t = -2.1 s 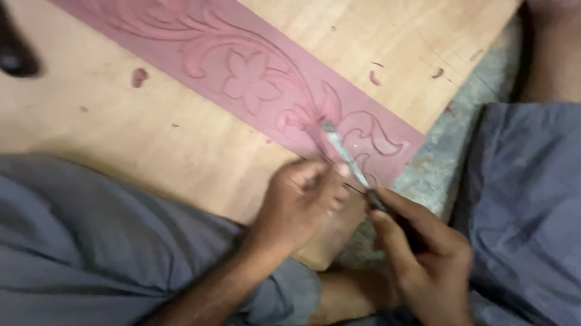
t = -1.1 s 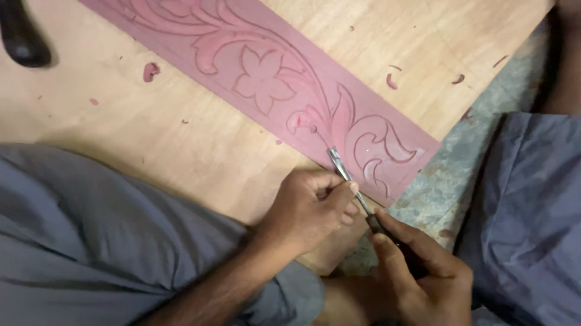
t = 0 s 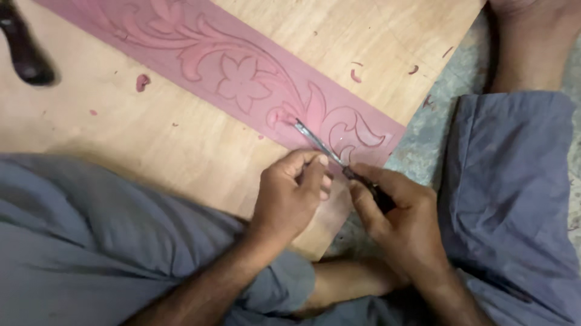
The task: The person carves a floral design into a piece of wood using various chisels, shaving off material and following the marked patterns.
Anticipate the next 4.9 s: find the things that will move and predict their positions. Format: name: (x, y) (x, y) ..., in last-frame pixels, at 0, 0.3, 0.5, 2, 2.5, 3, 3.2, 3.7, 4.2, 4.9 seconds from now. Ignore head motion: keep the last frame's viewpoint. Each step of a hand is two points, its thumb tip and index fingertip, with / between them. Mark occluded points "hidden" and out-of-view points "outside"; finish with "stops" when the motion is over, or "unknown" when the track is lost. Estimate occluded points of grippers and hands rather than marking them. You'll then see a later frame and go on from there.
dark-handled steel carving gouge: (340, 164) (364, 146) (367, 160) (341, 188) (337, 182) (325, 162) (331, 165) (335, 168) (333, 178) (334, 169)
left hand: (326, 158)/(332, 164) (318, 194)/(300, 138) (319, 179)/(314, 142) (329, 162)/(329, 180) (323, 157)/(325, 178) (307, 137)/(316, 155) (312, 142)/(321, 159) (279, 124)/(280, 141) (321, 153)/(322, 171) (321, 149)/(322, 166)
right hand: (355, 187)/(357, 166) (369, 176)/(375, 151) (375, 194)/(378, 167) (354, 215)/(356, 193) (351, 213)/(351, 192) (338, 190)/(337, 170) (347, 189)/(344, 171) (350, 198)/(350, 175) (345, 206)/(347, 184) (346, 198)/(348, 176)

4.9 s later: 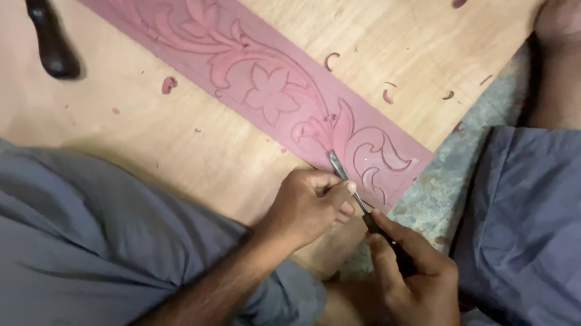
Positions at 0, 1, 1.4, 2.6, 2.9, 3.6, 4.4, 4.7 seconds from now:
dark-handled steel carving gouge: (363, 208) (357, 188) (390, 180) (388, 188) (364, 203) (358, 215) (354, 212) (356, 202)
left hand: (351, 186)/(351, 202) (332, 174)/(337, 187) (301, 151)/(288, 133) (320, 205)/(309, 146) (300, 143)/(303, 119) (334, 179)/(280, 77) (335, 177)/(283, 78) (332, 171)/(281, 78)
right hand: (374, 240)/(377, 217) (373, 213)/(372, 190) (401, 209)/(405, 187) (404, 218)/(404, 194) (378, 237)/(378, 211) (372, 244)/(370, 221) (367, 241)/(364, 219) (372, 231)/(368, 207)

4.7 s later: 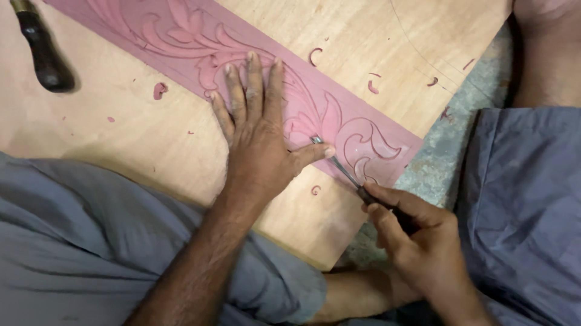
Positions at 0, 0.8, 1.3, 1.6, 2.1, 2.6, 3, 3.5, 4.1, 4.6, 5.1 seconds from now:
dark-handled steel carving gouge: (357, 185) (379, 159) (353, 193) (355, 187) (359, 169) (352, 159) (384, 167) (366, 191) (373, 159) (360, 146) (404, 165)
left hand: (331, 155)/(272, 64) (311, 153)/(270, 68) (325, 151)/(272, 64) (328, 154)/(271, 61) (324, 145)/(271, 64) (317, 144)/(263, 64) (303, 139)/(277, 66) (338, 156)/(273, 58) (332, 140)/(269, 59) (321, 136)/(264, 61) (287, 128)/(259, 50)
right hand: (375, 212)/(369, 189) (392, 187)/(392, 162) (365, 223)/(363, 197) (370, 214)/(369, 195) (382, 186)/(369, 166) (378, 186)/(365, 164) (403, 195)/(400, 173) (379, 217)/(376, 192) (400, 175)/(385, 155) (389, 160)/(372, 143) (424, 190)/(417, 169)

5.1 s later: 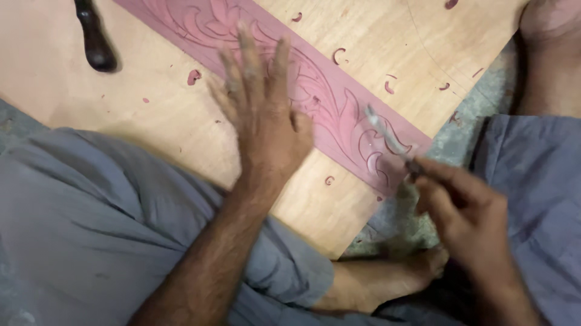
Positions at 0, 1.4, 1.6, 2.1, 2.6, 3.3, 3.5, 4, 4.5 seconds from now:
dark-handled steel carving gouge: (406, 159) (375, 186) (370, 172) (375, 171) (372, 161) (379, 169) (374, 162) (374, 158) (378, 145)
left hand: (300, 119)/(282, 45) (350, 153)/(304, 62) (347, 152)/(307, 67) (354, 144)/(313, 60) (346, 137)/(308, 64) (350, 148)/(308, 68) (351, 139)/(311, 63) (347, 139)/(309, 64) (343, 140)/(304, 67)
right hand: (424, 182)/(418, 163) (384, 210)/(387, 189) (386, 199)/(385, 177) (388, 196)/(388, 175) (387, 183)/(384, 163) (393, 195)/(389, 172) (392, 187)/(390, 166) (394, 181)/(387, 160) (401, 168)/(387, 145)

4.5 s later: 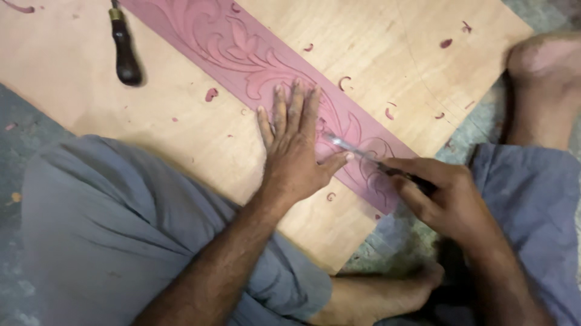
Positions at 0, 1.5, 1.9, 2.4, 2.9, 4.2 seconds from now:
dark-handled steel carving gouge: (378, 164) (365, 158) (386, 160) (377, 176) (380, 170) (368, 187)
left hand: (345, 158)/(310, 90) (336, 149)/(293, 80) (318, 139)/(292, 75) (348, 155)/(295, 80) (341, 151)/(289, 80) (338, 156)/(292, 80)
right hand: (399, 186)/(386, 164) (396, 169)/(379, 153) (410, 181)/(400, 160) (400, 196)/(394, 177) (399, 188)/(388, 170) (382, 212)/(379, 194)

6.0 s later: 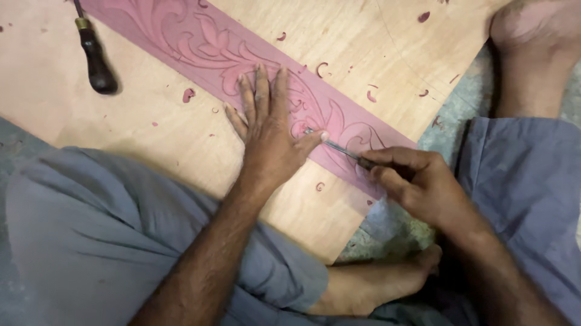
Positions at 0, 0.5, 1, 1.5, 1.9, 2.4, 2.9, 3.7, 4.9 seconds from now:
dark-handled steel carving gouge: (357, 158) (365, 185) (351, 185) (359, 166) (353, 185) (357, 174) (359, 160) (384, 150) (361, 140)
left hand: (327, 140)/(281, 68) (304, 120)/(280, 60) (332, 153)/(285, 68) (329, 144)/(288, 71) (334, 153)/(288, 70) (332, 148)/(286, 69) (326, 140)/(285, 71) (267, 99)/(215, 36) (327, 132)/(280, 59)
right hand: (378, 173)/(365, 156) (378, 210)/(376, 190) (361, 209)/(359, 191) (380, 184)/(369, 170) (364, 210)/(361, 190) (368, 196)/(365, 179) (380, 177)/(369, 160) (405, 170)/(400, 153) (392, 149)/(378, 136)

